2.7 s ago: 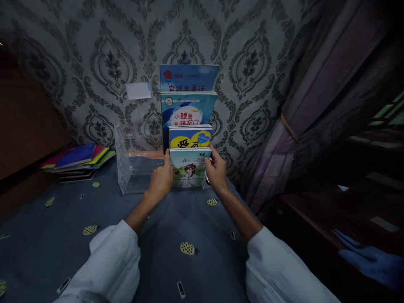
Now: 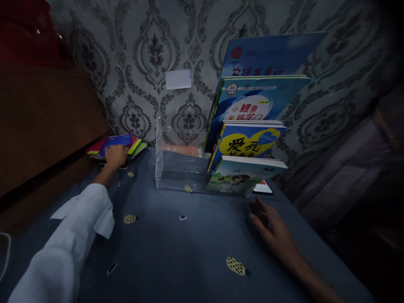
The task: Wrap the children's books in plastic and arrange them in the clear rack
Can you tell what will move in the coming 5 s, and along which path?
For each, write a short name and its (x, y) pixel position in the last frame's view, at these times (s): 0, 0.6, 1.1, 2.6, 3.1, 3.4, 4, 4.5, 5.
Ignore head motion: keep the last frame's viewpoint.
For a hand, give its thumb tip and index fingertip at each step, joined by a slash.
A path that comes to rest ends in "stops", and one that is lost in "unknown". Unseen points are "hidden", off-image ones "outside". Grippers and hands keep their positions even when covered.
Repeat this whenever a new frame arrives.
blue booklet with white lettering: (117, 143) (120, 165) (127, 207) (130, 201) (137, 227) (143, 251) (150, 243) (181, 261) (214, 298)
left hand: (127, 148)/(124, 151) (131, 179)/(130, 181) (142, 206)/(136, 206) (137, 188)/(130, 179) (140, 205)/(130, 195) (167, 226)/(153, 214) (148, 219)/(140, 203) (167, 225)/(153, 217) (181, 218)/(176, 198)
right hand: (250, 213)/(252, 198) (248, 213)/(248, 199) (247, 212)/(245, 198) (242, 208)/(242, 199) (245, 213)/(240, 202) (243, 216)/(238, 204) (245, 221)/(237, 208) (244, 227)/(234, 215) (222, 279)/(208, 253)

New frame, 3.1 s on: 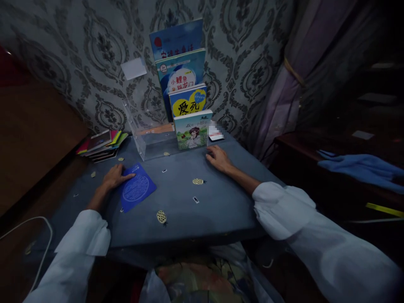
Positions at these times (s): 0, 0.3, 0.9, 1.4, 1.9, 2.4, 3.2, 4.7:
blue booklet with white lettering: (136, 187) (142, 193) (146, 191) (167, 193) (185, 198) (186, 199) (183, 175) (186, 177)
left hand: (134, 173)/(125, 171) (155, 178)/(145, 176) (142, 178)/(134, 173) (155, 177)/(146, 177) (165, 172)/(160, 162) (165, 182)/(160, 182) (174, 157)/(174, 156) (180, 168)/(175, 159)
right hand: (206, 155)/(203, 149) (205, 156)/(202, 151) (206, 159)/(201, 153) (204, 161)/(198, 158) (190, 186)/(181, 179) (187, 192)/(177, 182) (190, 180)/(185, 172) (189, 158)/(181, 154)

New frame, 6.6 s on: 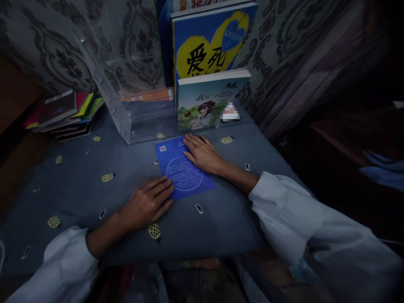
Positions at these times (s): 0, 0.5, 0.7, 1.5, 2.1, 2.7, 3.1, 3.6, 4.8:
blue booklet with white lettering: (183, 167) (181, 170) (182, 171) (178, 168) (181, 168) (183, 165) (200, 158) (190, 179) (188, 177)
left hand: (170, 199)/(176, 188) (170, 196)/(175, 190) (169, 196)/(175, 191) (169, 185)/(173, 172) (173, 153)/(162, 143) (164, 141)/(158, 146) (148, 167)/(158, 166) unknown
right hand: (184, 152)/(180, 140) (179, 191)/(171, 173) (178, 195)/(168, 178) (182, 163)/(183, 149) (185, 169)/(184, 154) (194, 162)/(198, 136) (218, 145)/(209, 143) (193, 173)/(176, 171) (187, 163)/(183, 148)

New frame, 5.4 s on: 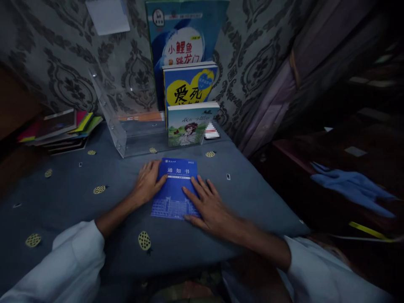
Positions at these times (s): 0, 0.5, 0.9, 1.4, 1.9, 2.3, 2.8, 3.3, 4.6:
blue booklet with white lettering: (176, 189) (177, 187) (187, 169) (196, 153) (196, 110) (191, 117) (187, 122) stops
left hand: (167, 175)/(166, 163) (171, 168)/(168, 165) (180, 159)/(180, 164) (178, 154)/(178, 160) (174, 120)/(177, 114) (171, 127)/(174, 124) (168, 132)/(168, 133) (169, 132)/(167, 133) (170, 128)/(167, 125)
right hand: (184, 217)/(181, 188) (186, 222)/(183, 186) (200, 175)/(207, 151) (214, 153)/(212, 160) (211, 110)/(204, 110) (204, 116)/(201, 119) (202, 123)/(205, 128) (204, 122)/(204, 120) (205, 124)/(204, 117)

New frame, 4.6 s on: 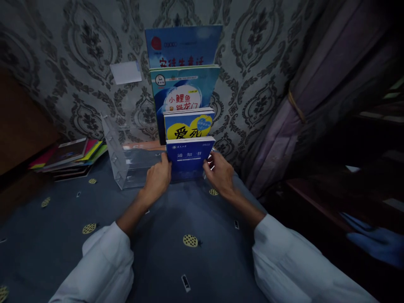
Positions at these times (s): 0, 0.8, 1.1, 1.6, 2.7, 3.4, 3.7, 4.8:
left hand: (169, 163)/(166, 160) (168, 163)/(167, 160) (168, 162)/(167, 160) (167, 165)/(164, 152) (168, 168)/(165, 154) (113, 169)/(116, 162) (78, 160)/(77, 150) (73, 175)/(76, 158)
right hand: (205, 160)/(205, 153) (205, 161)/(203, 152) (205, 160)/(202, 151) (205, 161)/(201, 152) (207, 165)/(203, 160) (205, 181)/(209, 167) (207, 186)/(208, 176) (206, 186)/(205, 180)

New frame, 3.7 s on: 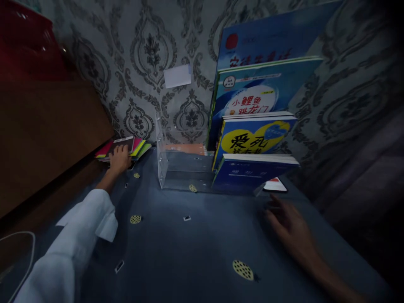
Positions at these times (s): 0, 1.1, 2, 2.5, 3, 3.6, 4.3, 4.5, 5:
glossy brown booklet with barcode: (122, 146) (122, 154) (133, 192) (132, 200) (145, 237) (202, 251) (203, 255) (203, 255) (230, 261)
left hand: (129, 156)/(128, 146) (124, 168)/(127, 153) (134, 182)/(135, 174) (135, 181)/(136, 176) (148, 207)/(152, 196) (182, 213)/(190, 199) (180, 210)/(179, 197) (179, 212)/(174, 198) (203, 222)/(195, 202)
right hand: (265, 208)/(266, 195) (264, 208)/(260, 199) (262, 209)/(256, 204) (262, 211)/(254, 207) (261, 211)/(254, 206) (241, 229)/(229, 220) (196, 239)/(189, 219) (206, 233)/(199, 215) (229, 229)/(218, 211)

